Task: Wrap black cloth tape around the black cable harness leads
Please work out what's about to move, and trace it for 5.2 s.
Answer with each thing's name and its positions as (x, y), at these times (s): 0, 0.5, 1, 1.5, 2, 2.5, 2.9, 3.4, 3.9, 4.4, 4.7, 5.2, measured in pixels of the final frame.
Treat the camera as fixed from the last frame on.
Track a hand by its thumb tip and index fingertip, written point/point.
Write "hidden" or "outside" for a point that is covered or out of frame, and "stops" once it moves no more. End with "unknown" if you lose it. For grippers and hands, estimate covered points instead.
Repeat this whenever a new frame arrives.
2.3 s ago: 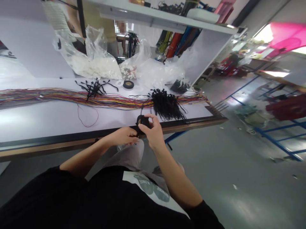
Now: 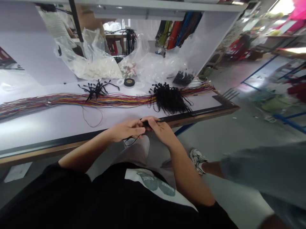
black cloth tape roll: (147, 125) (163, 133) (162, 132) (160, 130) (160, 130) (160, 131) (159, 122) (156, 123) (159, 118) (138, 112) (136, 113) (136, 114)
black cable harness lead: (136, 135) (157, 135) (153, 129) (155, 129) (156, 129) (154, 130) (155, 132) (158, 135) (160, 132) (140, 120) (133, 119) (140, 121)
left hand: (146, 129)/(145, 129) (158, 135)/(154, 140) (156, 125)/(154, 131) (153, 129)/(156, 129) (154, 130)/(155, 131) (153, 129)/(151, 133) (157, 132)/(149, 134) (158, 137)/(152, 138) (160, 132)/(156, 134) (140, 118)/(138, 119) (132, 117)/(130, 119) (140, 122)/(139, 125)
right hand: (147, 117)/(143, 123) (161, 122)/(155, 124) (164, 128)/(160, 120) (158, 132)/(160, 121) (157, 132)/(160, 120) (157, 136)/(155, 122) (158, 132)/(153, 125) (158, 135)/(156, 127) (165, 127)/(166, 133) (141, 120)/(137, 112) (138, 118)/(134, 111) (141, 115)/(140, 118)

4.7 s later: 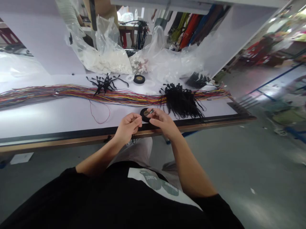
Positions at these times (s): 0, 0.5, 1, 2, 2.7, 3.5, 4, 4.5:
black cloth tape roll: (146, 114) (147, 116) (146, 115) (153, 125) (156, 125) (158, 127) (159, 127) (156, 117)
black cable harness lead: (143, 121) (151, 123) (136, 121) (145, 123) (152, 125) (153, 125) (154, 126) (158, 131)
left hand: (142, 118)/(140, 120) (151, 125)/(149, 128) (140, 118)/(136, 120) (147, 120)/(144, 120) (151, 125)/(152, 126) (151, 126)/(152, 124) (154, 125)/(152, 127) (161, 133)/(152, 132)
right hand: (148, 119)/(144, 112) (153, 118)/(151, 120) (155, 120)/(149, 114) (154, 135)/(153, 130) (153, 129)/(152, 119) (157, 129)/(157, 124) (155, 129)/(155, 122) (162, 131)/(156, 126)

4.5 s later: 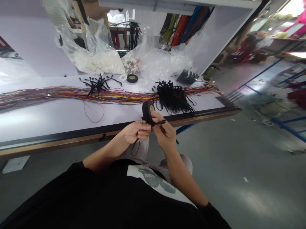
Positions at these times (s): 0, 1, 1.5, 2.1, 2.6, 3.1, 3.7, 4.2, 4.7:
black cloth tape roll: (149, 113) (145, 114) (149, 130) (147, 118) (146, 135) (155, 120) (143, 126) (151, 117) (151, 118)
black cable harness lead: (151, 126) (155, 126) (157, 128) (155, 126) (161, 126) (158, 127) (161, 126) (158, 125) (160, 128)
left hand: (153, 127)/(145, 127) (157, 126)/(151, 125) (154, 141)/(153, 131) (152, 127)/(154, 124) (150, 153)/(150, 129) (151, 128)/(152, 128) (152, 140)/(153, 128) (154, 127)/(153, 130) unknown
right hand: (154, 125)/(149, 121) (154, 125)/(154, 127) (159, 126)/(159, 129) (156, 124)/(157, 126) (157, 122)/(158, 129) (158, 124)/(159, 128) (160, 123)/(161, 128) (157, 124)/(160, 127) (159, 124)/(162, 128)

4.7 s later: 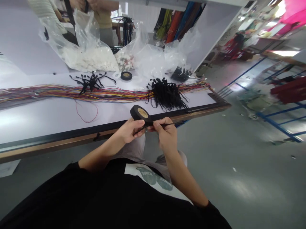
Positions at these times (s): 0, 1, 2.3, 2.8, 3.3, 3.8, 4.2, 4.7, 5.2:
black cloth tape roll: (146, 115) (144, 116) (149, 120) (147, 120) (156, 137) (151, 135) (149, 121) (145, 120) (144, 131)
black cable harness lead: (155, 125) (161, 126) (162, 128) (165, 132) (172, 129) (169, 129) (166, 131) (168, 129) (172, 127)

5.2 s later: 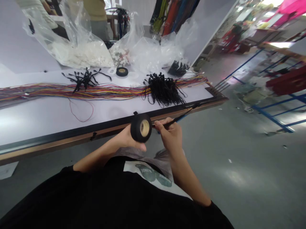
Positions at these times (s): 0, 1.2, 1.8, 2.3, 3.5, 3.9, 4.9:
black cloth tape roll: (141, 128) (148, 116) (148, 113) (147, 113) hidden hidden (159, 113)
black cable harness lead: (169, 123) (141, 112) (134, 113) (136, 114) (84, 79) hidden hidden
left hand: (148, 145)/(150, 126) (141, 121)/(141, 121) (141, 126)/(139, 128) (138, 126)/(138, 129) (90, 88)/(85, 95) (107, 94)/(103, 97) (151, 123)/(149, 125)
right hand: (156, 121)/(158, 127) (142, 120)/(142, 117) (142, 123)/(138, 116) (141, 121)/(139, 117) (149, 97)/(151, 96) (147, 97)/(147, 95) (158, 111)/(156, 115)

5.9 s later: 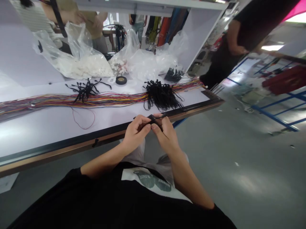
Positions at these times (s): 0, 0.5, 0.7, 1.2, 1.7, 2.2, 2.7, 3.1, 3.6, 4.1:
black cloth tape roll: (154, 122) (154, 116) (154, 113) (141, 117) (153, 115) (142, 116) (149, 114) (141, 115) (151, 124) (141, 116)
black cable harness lead: (151, 122) (151, 123) (152, 123) (153, 126) (151, 122) (158, 125) (155, 124) (157, 125) (159, 128) (158, 132)
left hand: (150, 125)/(150, 124) (150, 122)/(148, 127) (152, 123)/(146, 126) (152, 124)/(148, 126) (148, 123)/(149, 126) (153, 121)/(154, 122) (147, 123)/(148, 124) (153, 121)/(150, 123) (155, 132)/(150, 126) (154, 124)/(150, 127)
right hand: (153, 122)/(152, 115) (154, 125)/(149, 114) (155, 122)/(148, 118) (155, 127)/(152, 124) (153, 122)/(151, 120) (157, 122)/(158, 124) (156, 122)/(157, 124) (154, 123)/(155, 126) (154, 124)/(158, 129) (153, 126)/(155, 131)

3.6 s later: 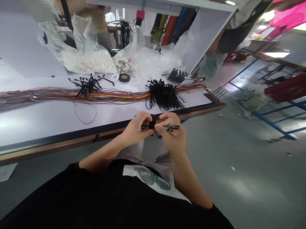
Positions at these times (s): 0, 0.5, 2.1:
black cloth tape roll: (153, 122) (143, 114) (145, 117)
left hand: (156, 131)/(151, 125) (156, 123)/(151, 125) (148, 126)/(149, 129)

